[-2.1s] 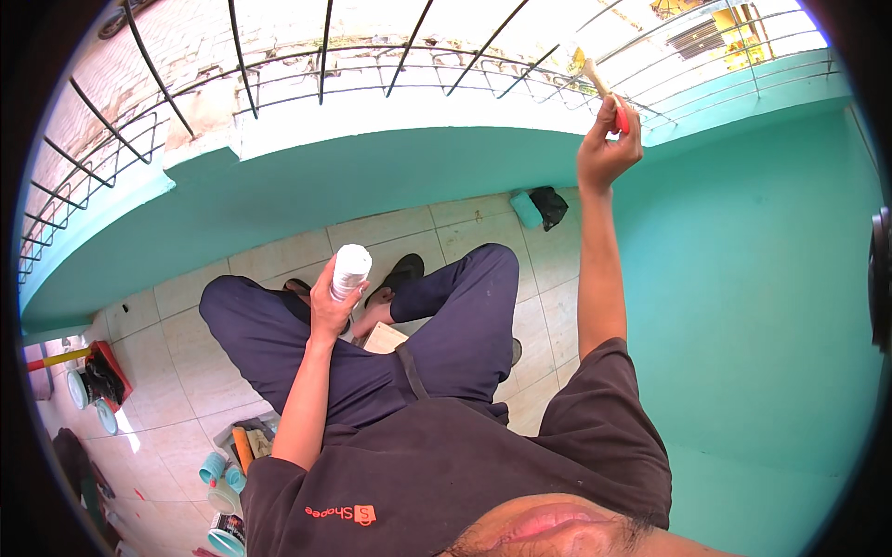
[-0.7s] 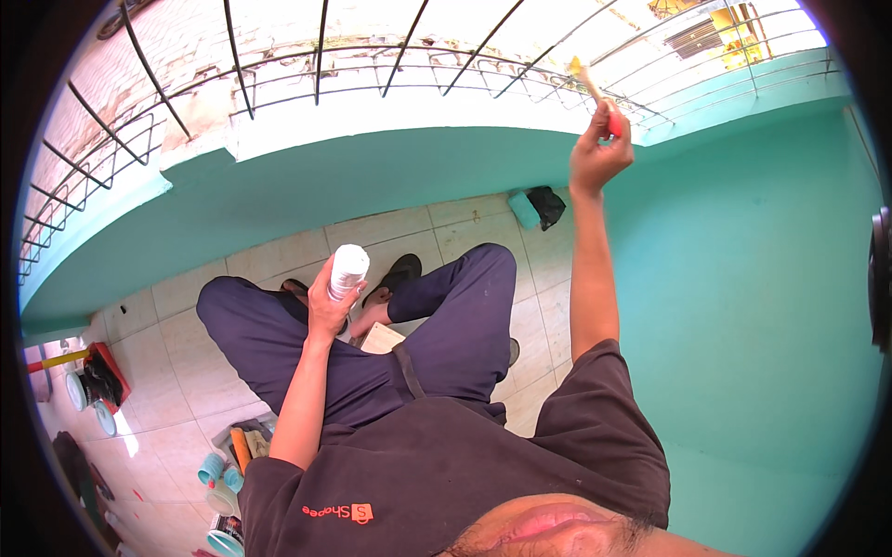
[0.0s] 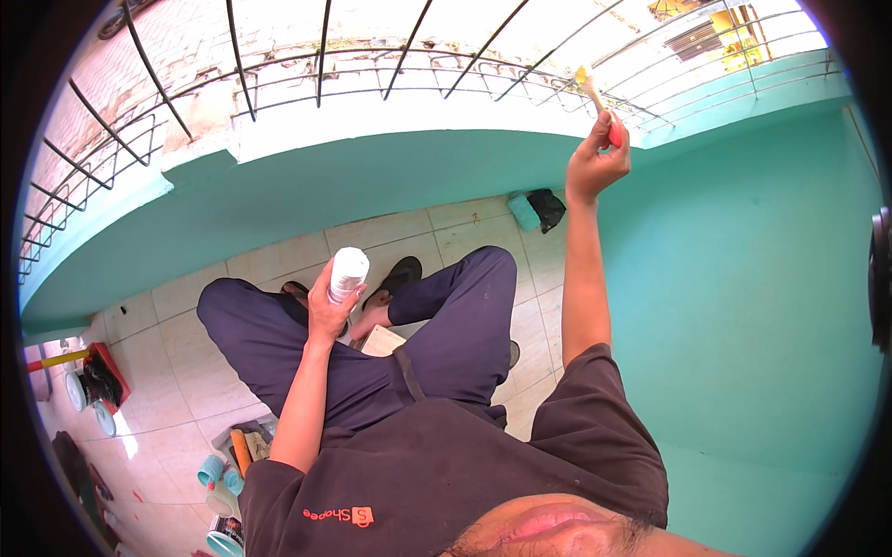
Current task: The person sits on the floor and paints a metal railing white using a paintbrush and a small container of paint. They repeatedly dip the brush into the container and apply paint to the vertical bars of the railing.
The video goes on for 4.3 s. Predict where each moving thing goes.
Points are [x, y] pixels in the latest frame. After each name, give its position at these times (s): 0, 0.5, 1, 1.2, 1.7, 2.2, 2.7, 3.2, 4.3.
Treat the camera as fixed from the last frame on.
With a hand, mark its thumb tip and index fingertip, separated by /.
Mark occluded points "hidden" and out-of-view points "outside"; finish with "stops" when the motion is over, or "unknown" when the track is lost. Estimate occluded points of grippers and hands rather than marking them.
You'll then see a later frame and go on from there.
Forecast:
paintbrush with red-tipped handle: [599, 104] [586, 105] [559, 111] [594, 106] [575, 104] [587, 92] [577, 103] [551, 108] [556, 116]
right hand: [597, 113]/[596, 116] [592, 117]/[592, 120] [572, 120]/[572, 120] [593, 115]/[594, 116] [585, 113]/[587, 114] [588, 102]/[591, 100] [587, 113]/[587, 115] [561, 120]/[562, 120] [563, 126]/[567, 126]

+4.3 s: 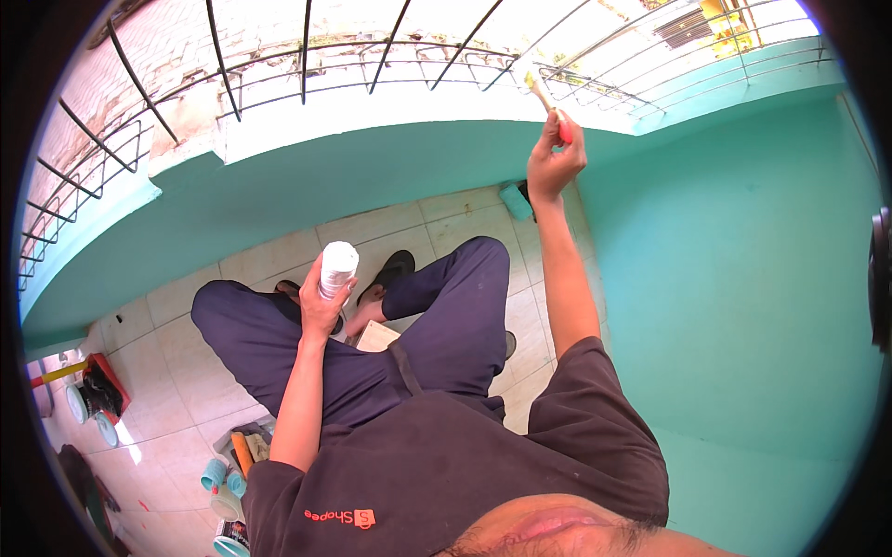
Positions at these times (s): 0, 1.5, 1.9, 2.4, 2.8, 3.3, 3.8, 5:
paintbrush with red-tipped handle: [546, 104] [526, 117] [543, 118] [529, 122] [521, 124] [530, 125] [529, 114] [512, 128]
right hand: [553, 114]/[557, 114] [524, 125]/[532, 120] [537, 128]/[542, 125] [529, 130]/[535, 126] [520, 134]/[525, 131] [528, 135]/[530, 131] [531, 123]/[534, 119] [512, 137]/[513, 134]

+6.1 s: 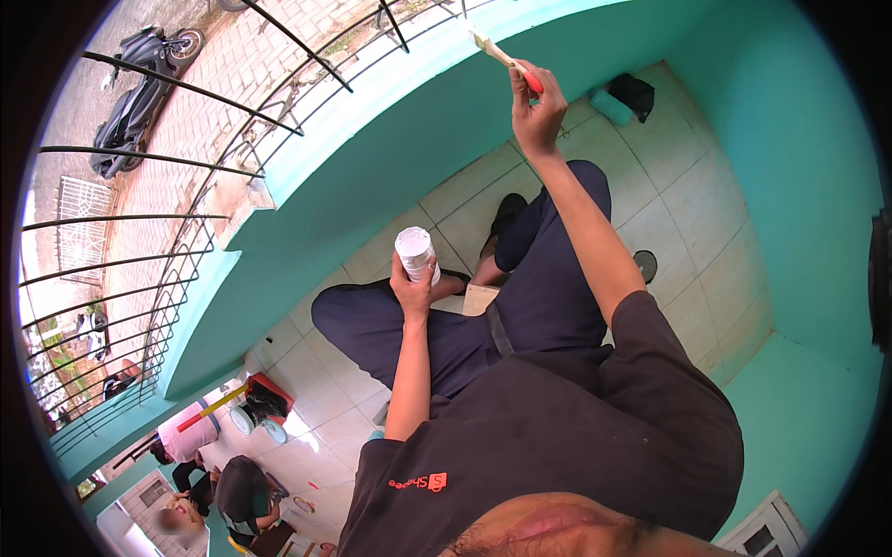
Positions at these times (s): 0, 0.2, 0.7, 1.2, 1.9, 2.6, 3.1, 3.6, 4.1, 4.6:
paintbrush with red-tipped handle: [505, 58] [502, 50] [505, 53] [526, 49] [516, 50] [515, 39] [509, 37] [500, 39] [509, 31] [509, 21]
right hand: [511, 68]/[513, 63] [510, 60]/[514, 54] [513, 60]/[514, 58] [531, 57]/[534, 54] [524, 58]/[527, 56] [522, 49]/[524, 47] [518, 45]/[520, 45] [511, 47]/[514, 44] [519, 40]/[519, 40] [517, 32]/[519, 31]

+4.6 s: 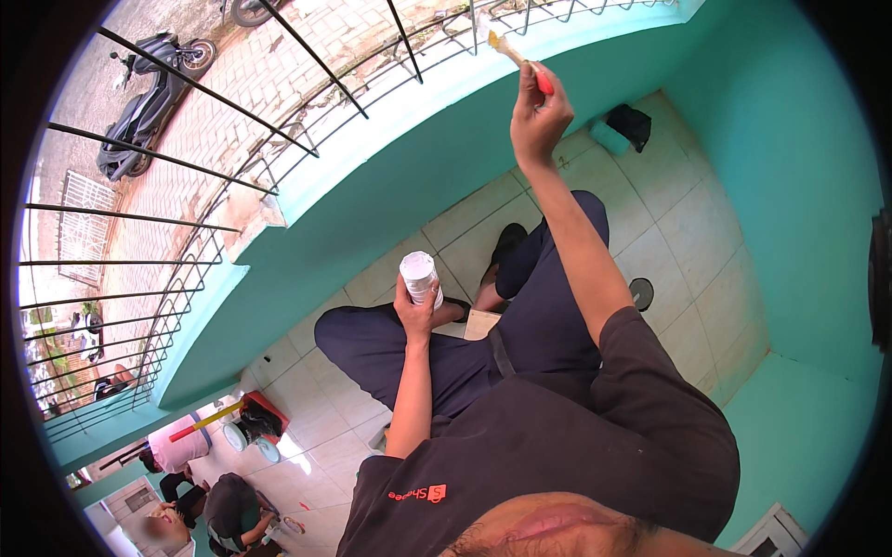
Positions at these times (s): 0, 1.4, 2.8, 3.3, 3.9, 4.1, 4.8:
paintbrush with red-tipped handle: [517, 58] [523, 54] [511, 41] [526, 29] [521, 12] [508, 14] outside
right hand: [525, 69]/[526, 68] [528, 64]/[532, 62] [524, 51]/[528, 48] [534, 39]/[537, 39] [524, 23]/[532, 18] [518, 24]/[526, 18] [518, 1]/outside

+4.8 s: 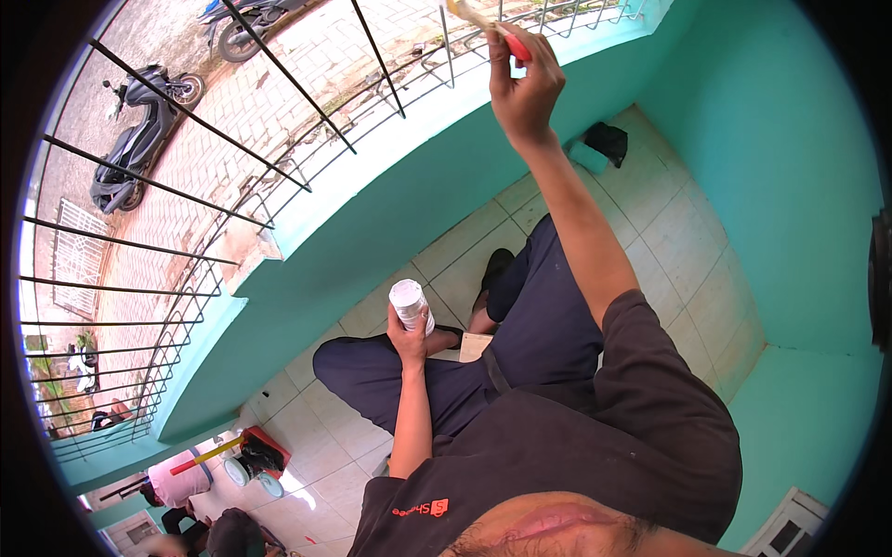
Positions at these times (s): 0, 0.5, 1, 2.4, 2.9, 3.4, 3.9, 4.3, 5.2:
paintbrush with red-tipped handle: [485, 25] [473, 17] outside outside outside outside outside hidden hidden
right hand: [486, 34]/[497, 30] [479, 24]/[491, 21] [504, 7]/[514, 2] outside outside outside outside unknown

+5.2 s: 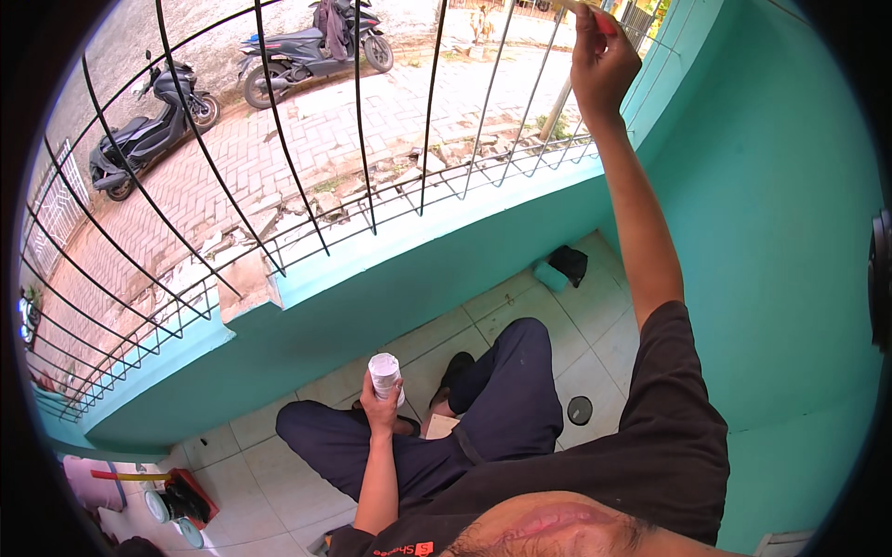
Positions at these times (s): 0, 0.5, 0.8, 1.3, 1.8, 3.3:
paintbrush with red-tipped handle: [581, 11] [591, 4] [540, 18] [532, 30] [541, 23] outside
right hand: [588, 11]/[587, 14] [593, 10]/[594, 10] [546, 27]/[553, 23] [531, 43]/[539, 26] [543, 40]/[548, 28] [629, 3]/[614, 10]

